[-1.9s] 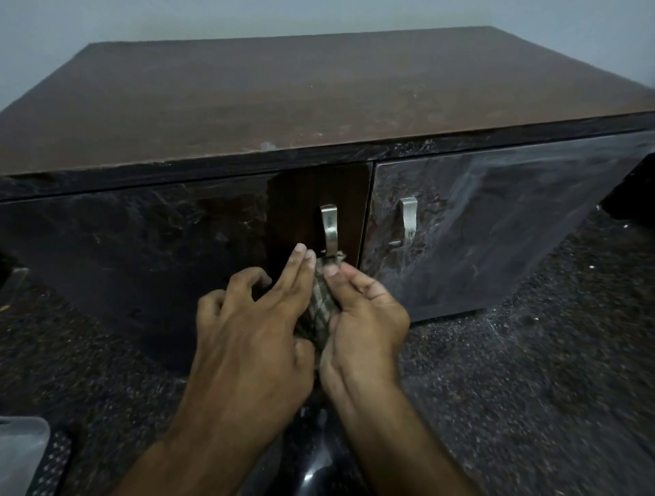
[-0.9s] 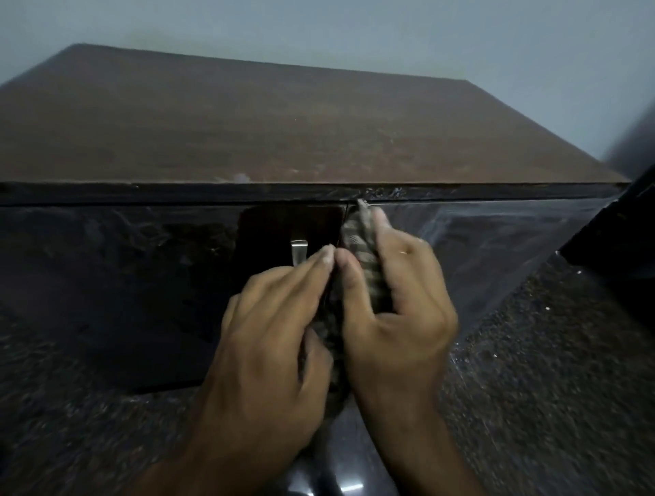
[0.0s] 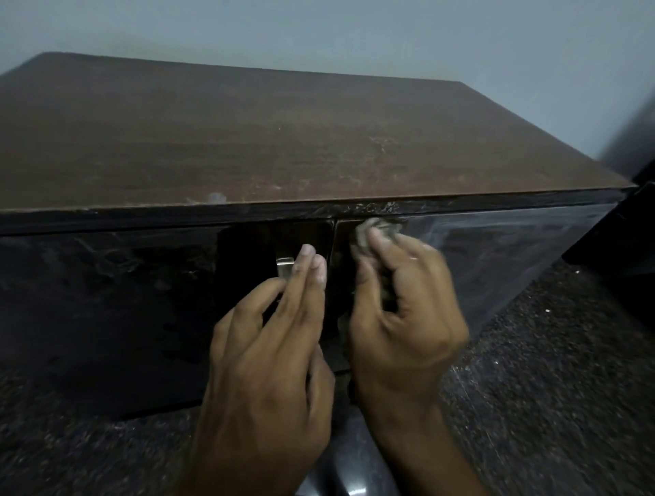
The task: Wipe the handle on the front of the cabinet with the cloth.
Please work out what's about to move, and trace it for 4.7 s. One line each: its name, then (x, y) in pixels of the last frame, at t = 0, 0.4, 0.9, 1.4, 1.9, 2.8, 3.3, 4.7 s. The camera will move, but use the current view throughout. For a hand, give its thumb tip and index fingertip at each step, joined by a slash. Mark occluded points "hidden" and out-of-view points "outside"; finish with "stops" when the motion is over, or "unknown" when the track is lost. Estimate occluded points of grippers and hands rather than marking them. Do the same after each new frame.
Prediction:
green checked cloth: (375, 245) (386, 250) (342, 250) (339, 295) (335, 312) (363, 334) (366, 326) (320, 306)
left hand: (316, 349)/(312, 263) (341, 363)/(348, 275) (297, 329)/(313, 273) (302, 336)/(310, 280) (308, 375)/(322, 307) (354, 418)/(364, 316) (337, 427)/(351, 322) (292, 386)/(288, 292)
right hand: (372, 252)/(381, 237) (386, 257)/(394, 246) (346, 278)/(357, 247) (333, 317)/(337, 303) (336, 330)/(340, 317) (384, 308)/(394, 290) (389, 294)/(395, 274) (357, 228)/(370, 209)

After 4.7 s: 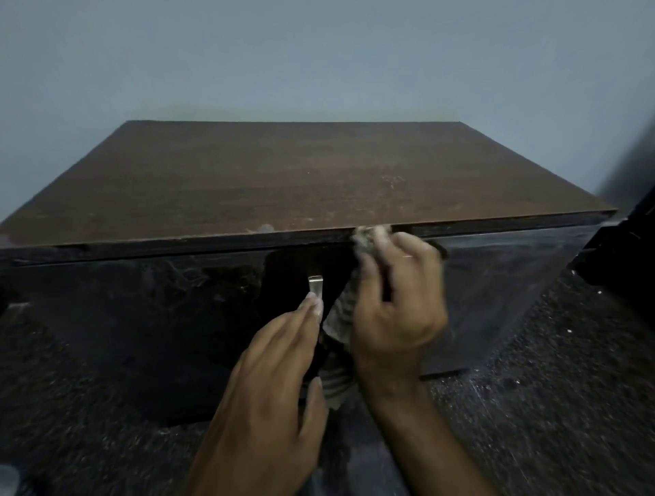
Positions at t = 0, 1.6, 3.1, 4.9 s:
green checked cloth: (345, 312) (399, 298) (381, 348) (374, 296)
left hand: (323, 377)/(319, 301) (394, 391)/(387, 299) (363, 386)/(365, 303) (349, 389)/(365, 308)
right hand: (373, 249)/(382, 234) (420, 262)/(432, 252) (406, 305)/(399, 290) (392, 299)/(399, 291)

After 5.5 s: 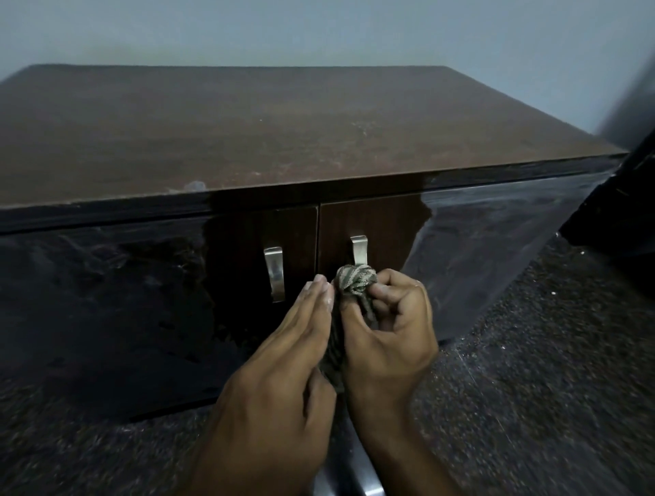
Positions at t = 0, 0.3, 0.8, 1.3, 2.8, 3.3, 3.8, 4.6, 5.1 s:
green checked cloth: (353, 284) (351, 283) (355, 327) (353, 338) hidden hidden (354, 309) (348, 324) (344, 313)
left hand: (323, 369)/(333, 286) (312, 384)/(330, 294) (320, 388)/(338, 295) (318, 381)/(329, 291) (323, 377)/(323, 288) (309, 377)/(329, 281) (319, 377)/(332, 279) (320, 364)/(323, 271) (325, 366)/(325, 274)
right hand: (353, 294)/(370, 292) (336, 287)/(362, 294) (379, 281)/(377, 259) (375, 290)/(375, 271) unknown

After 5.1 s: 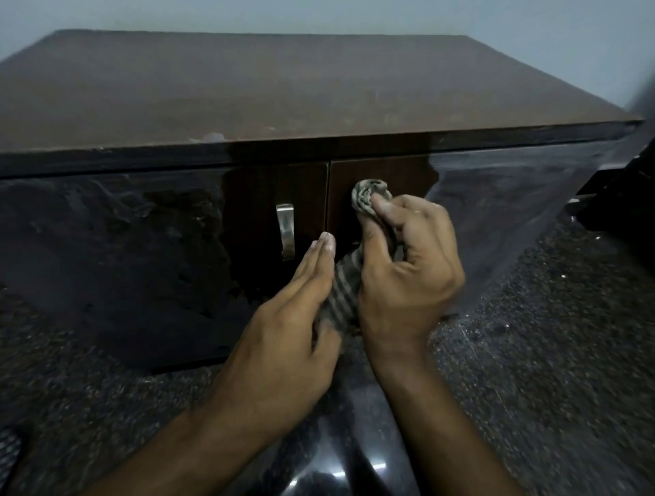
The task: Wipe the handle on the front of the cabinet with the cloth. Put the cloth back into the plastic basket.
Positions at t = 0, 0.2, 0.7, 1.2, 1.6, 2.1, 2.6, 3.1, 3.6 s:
green checked cloth: (350, 271) (349, 290) (351, 287) (353, 290) (327, 300) (333, 314) (243, 348) outside outside
left hand: (330, 318)/(333, 231) (325, 315)/(327, 230) (325, 319)/(327, 234) (340, 329)/(339, 287) (297, 293)/(310, 271) (299, 305)/(314, 279) (226, 354)/(237, 332) outside outside
right hand: (377, 218)/(383, 207) (374, 261)/(377, 255) (374, 255)/(380, 250) (366, 219)/(387, 214) (357, 287)/(345, 275) (348, 278)/(312, 285) (250, 298)/(236, 322) outside outside

